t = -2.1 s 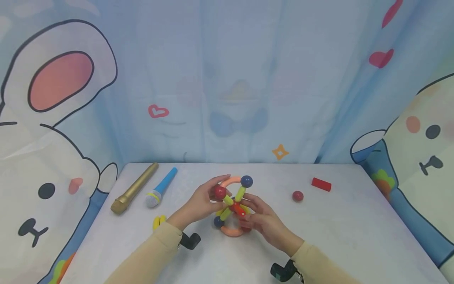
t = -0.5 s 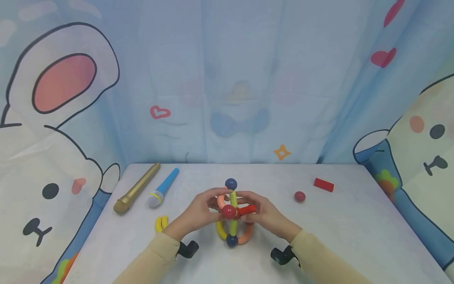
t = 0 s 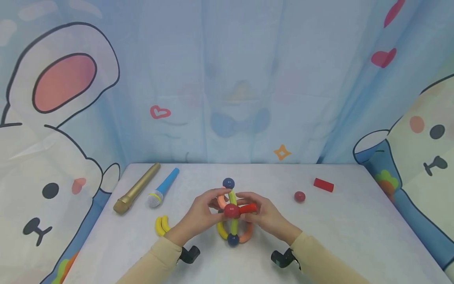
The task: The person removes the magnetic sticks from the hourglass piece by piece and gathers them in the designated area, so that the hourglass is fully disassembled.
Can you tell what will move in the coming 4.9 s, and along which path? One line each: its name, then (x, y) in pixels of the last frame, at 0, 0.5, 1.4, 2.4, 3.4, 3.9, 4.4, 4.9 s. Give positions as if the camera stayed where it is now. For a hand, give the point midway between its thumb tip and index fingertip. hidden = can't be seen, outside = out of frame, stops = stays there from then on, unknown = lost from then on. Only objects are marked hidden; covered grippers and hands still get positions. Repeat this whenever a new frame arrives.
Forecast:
red magnetic ball: (231, 211) (233, 209) (234, 210) (235, 210) (251, 203) (313, 197) stops
right hand: (250, 203) (250, 201) (258, 203) (242, 209) (259, 200) (322, 193) (320, 194) (326, 197)

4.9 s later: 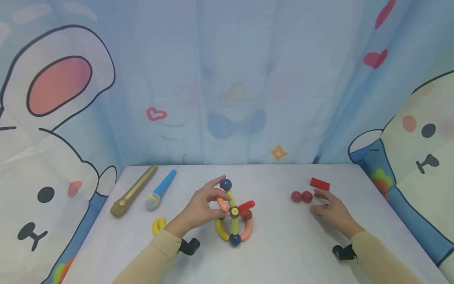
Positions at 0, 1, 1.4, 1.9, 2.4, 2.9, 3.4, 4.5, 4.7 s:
pink curved magnetic stick: (222, 204) (222, 204) (222, 205) (219, 205) (216, 202) (215, 202) (214, 201) (210, 202) (206, 204)
left hand: (242, 205) (243, 204) (242, 204) (239, 201) (238, 198) (237, 198) (238, 198) (233, 196) (226, 199)
right hand: (322, 197) (241, 182) (239, 183) (237, 184) (237, 184) (239, 184) stops

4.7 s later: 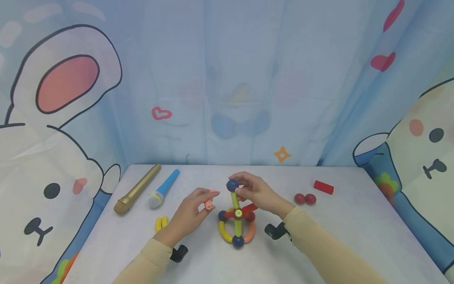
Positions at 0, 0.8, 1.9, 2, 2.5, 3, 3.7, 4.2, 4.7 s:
pink curved magnetic stick: (209, 204) (170, 224) stops
blue magnetic ball: (232, 185) (232, 186) (233, 185) (234, 185) (234, 186) (237, 181) (325, 195) stops
left hand: (229, 199) (193, 221) (197, 213) (208, 208) (253, 201) stops
right hand: (245, 184) (246, 184) (246, 184) (246, 184) (246, 186) (248, 180) (334, 192) (333, 193) (332, 195)

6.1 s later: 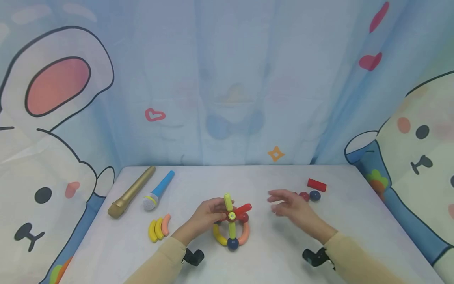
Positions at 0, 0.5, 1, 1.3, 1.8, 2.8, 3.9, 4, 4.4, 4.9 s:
red magnetic stick: (243, 209) (244, 207) (251, 203) (274, 210) (288, 221) stops
lime green magnetic stick: (232, 215) (232, 215) (232, 215) (232, 215) (232, 215) (232, 215) (236, 211) (240, 204) (271, 206) (303, 219)
right hand: (282, 197) (250, 208) (258, 203) (281, 208) (296, 220) (296, 220) (245, 211) (247, 208) (278, 201) (309, 217)

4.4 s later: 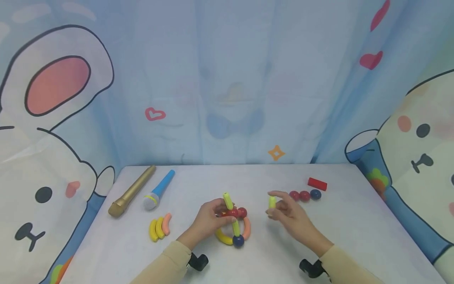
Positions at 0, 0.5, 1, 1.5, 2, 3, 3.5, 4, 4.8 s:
lime green magnetic stick: (272, 205) (304, 218) (297, 220) stops
lime green magnetic stick: (228, 201) (228, 201) (228, 201) (228, 201) (228, 201) (249, 190) (309, 213) (304, 221) (304, 221)
left hand: (248, 209) (248, 210) (248, 209) (248, 210) (249, 211) (250, 211) (249, 212) (250, 215) (254, 218)
right hand: (279, 200) (309, 216) (303, 218) (304, 218) (296, 204) (260, 187) (314, 211) (311, 219) (280, 209)

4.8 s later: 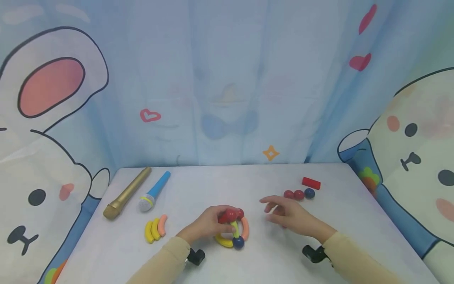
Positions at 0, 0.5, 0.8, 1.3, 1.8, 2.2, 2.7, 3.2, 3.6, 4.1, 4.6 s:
red magnetic ball: (231, 215) (230, 215) (230, 215) (232, 215) (235, 213) (236, 210) (257, 211) (324, 198) (320, 195) (319, 195) hidden
right hand: (275, 208) (240, 216) (239, 216) (240, 214) (243, 212) (246, 208) (266, 206) (328, 196) (329, 194) (330, 194) (318, 196)

